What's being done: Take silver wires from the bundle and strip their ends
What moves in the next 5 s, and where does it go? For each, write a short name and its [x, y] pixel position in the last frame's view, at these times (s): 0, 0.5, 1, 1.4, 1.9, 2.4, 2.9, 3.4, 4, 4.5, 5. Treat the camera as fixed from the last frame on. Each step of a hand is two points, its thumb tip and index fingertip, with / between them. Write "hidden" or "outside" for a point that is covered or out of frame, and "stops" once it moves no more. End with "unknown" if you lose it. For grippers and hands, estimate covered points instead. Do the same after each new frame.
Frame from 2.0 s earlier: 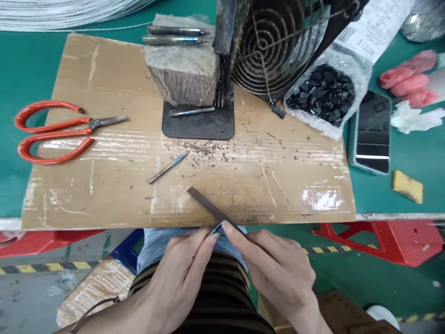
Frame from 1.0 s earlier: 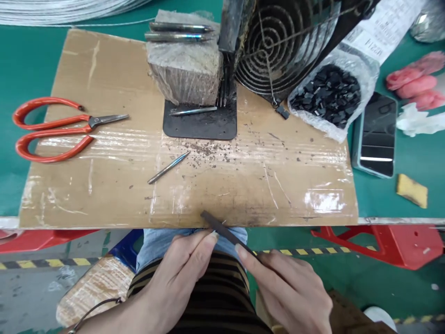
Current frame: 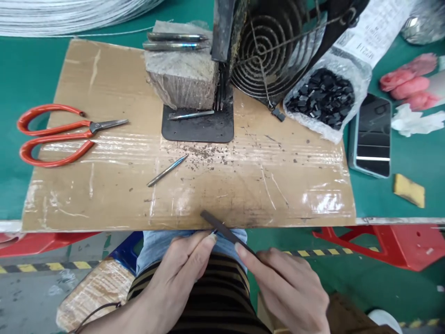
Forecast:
flat dark metal file: [228, 234] [225, 230] [218, 215] [218, 216] [233, 214] [226, 216] [218, 214] [217, 240] [219, 217] [230, 233] [222, 219]
left hand: [210, 236]/[199, 273] [211, 238]/[209, 265] [211, 237]/[203, 270] [211, 235]/[199, 278] [207, 237]/[201, 270] [203, 233]/[197, 269] [207, 233]/[198, 266] [205, 236]/[194, 268] [207, 234]/[196, 272] [208, 232]/[195, 270] [207, 230]/[194, 275]
right hand: [260, 253]/[236, 242] [257, 257]/[234, 243] [256, 255]/[233, 241] [255, 252]/[233, 238] [255, 241]/[245, 227] [249, 242]/[236, 224] [246, 241]/[232, 226] [260, 268]/[240, 258] [259, 253]/[236, 233] [263, 252]/[244, 233] [258, 248]/[240, 231]

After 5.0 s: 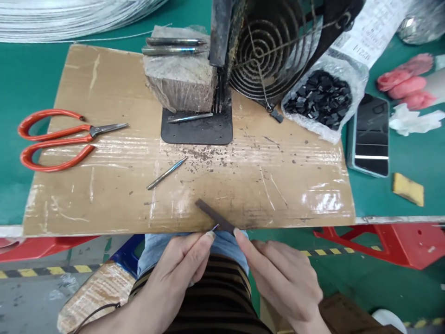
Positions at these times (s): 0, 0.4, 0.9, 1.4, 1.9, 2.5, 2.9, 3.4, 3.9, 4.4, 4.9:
flat dark metal file: [223, 223] [221, 219] [219, 223] [229, 236] [221, 221] [213, 213] [228, 239] [223, 228] [212, 215] [227, 235] [226, 229]
left hand: [208, 234]/[196, 279] [208, 233]/[194, 280] [206, 234]/[196, 277] [208, 240]/[206, 264] [209, 239]/[206, 263] [207, 241]/[203, 270] [207, 240]/[205, 268] [206, 239]/[202, 269] [205, 240]/[202, 268] [207, 239]/[201, 271] [205, 236]/[194, 277]
right hand: [259, 251]/[240, 234] [256, 247]/[238, 235] [255, 250]/[235, 237] [260, 255]/[239, 238] [256, 252]/[237, 236] [245, 242]/[227, 222] [263, 265]/[240, 244] [256, 257]/[237, 238] [252, 254]/[234, 236] [257, 255]/[239, 239] [258, 254]/[238, 240]

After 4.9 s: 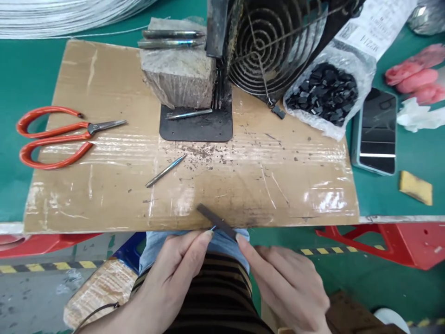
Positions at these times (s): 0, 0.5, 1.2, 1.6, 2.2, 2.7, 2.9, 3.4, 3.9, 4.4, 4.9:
flat dark metal file: [225, 227] [211, 213] [215, 214] [255, 221] [210, 213] [225, 232] [217, 218] [222, 223] [228, 234] [224, 232] [235, 235]
left hand: [204, 234]/[193, 274] [202, 230]/[189, 276] [200, 227]/[185, 275] [202, 234]/[192, 268] [205, 239]/[198, 266] [206, 240]/[200, 264] [204, 240]/[200, 266] [208, 239]/[196, 269] stops
right hand: [258, 252]/[237, 238] [252, 248]/[232, 234] [253, 245]/[232, 229] [276, 242]/[272, 233] [247, 250]/[230, 233] [256, 256]/[238, 239] [252, 255]/[236, 236] [255, 253]/[239, 236] [257, 252]/[242, 237] [259, 257]/[242, 242] [272, 260]/[256, 248]

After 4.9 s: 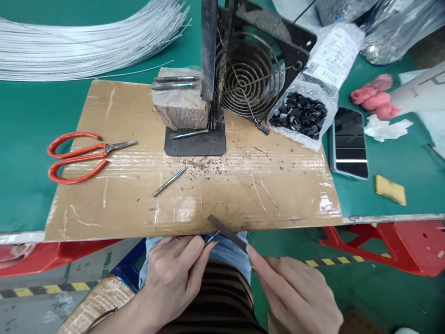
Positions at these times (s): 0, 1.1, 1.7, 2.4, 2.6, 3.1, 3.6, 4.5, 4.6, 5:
flat dark metal file: [233, 238] [218, 226] [221, 227] [224, 236] [223, 218] [222, 236] [220, 232] [215, 224] [213, 220] [216, 223]
right hand: [267, 260]/[251, 249] [252, 258]/[233, 239] [252, 256]/[235, 240] [257, 258]/[238, 243] [254, 248]/[238, 233] [257, 264]/[239, 245] unknown

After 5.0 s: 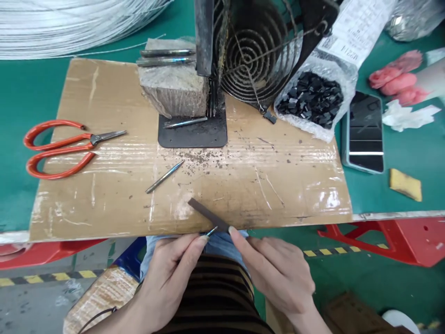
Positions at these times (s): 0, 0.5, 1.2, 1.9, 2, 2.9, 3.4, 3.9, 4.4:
flat dark metal file: [216, 221] [257, 211] [267, 165] stops
pointed metal soldering tip: [210, 232] [210, 230] [205, 329] [231, 221] [223, 217] [220, 200] [219, 200] stops
left hand: [198, 238]/[192, 272] [194, 233]/[187, 274] [191, 333]/outside [204, 242]/[210, 237] [205, 247]/[212, 241] [201, 235]/[207, 230] stops
right hand: [254, 249]/[233, 236] [277, 233]/[276, 223] [214, 327]/[225, 302] [229, 218]/[220, 208] [221, 214]/[214, 204] [215, 210]/[227, 200] [210, 207]/[230, 202] [210, 207]/[227, 200] [209, 206]/[218, 198]

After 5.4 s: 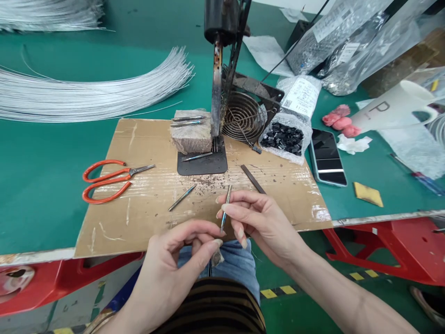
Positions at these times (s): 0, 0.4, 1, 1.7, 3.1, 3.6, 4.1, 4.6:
pointed metal soldering tip: [225, 209] [225, 208] [224, 207] [222, 203] [208, 155] [213, 146] stops
blue-handled screwdriver: [419, 175] [419, 175] [419, 175] [419, 175] [419, 175] [385, 168] [330, 155] [270, 144]
small crumpled grey scrap: [217, 257] [217, 256] [217, 255] [216, 251] [211, 185] [215, 172] [218, 169] [217, 166]
left hand: [217, 240]/[220, 236] [218, 241]/[221, 236] [217, 240]/[220, 233] [218, 234]/[218, 229] [212, 174]/[205, 173] [221, 156]/[215, 160] [219, 151]/[217, 155] [219, 148]/[217, 153]
right hand: [223, 209]/[221, 205] [222, 209]/[225, 207] [219, 208]/[228, 207] [215, 202]/[227, 202] [364, 150]/[357, 157] unknown

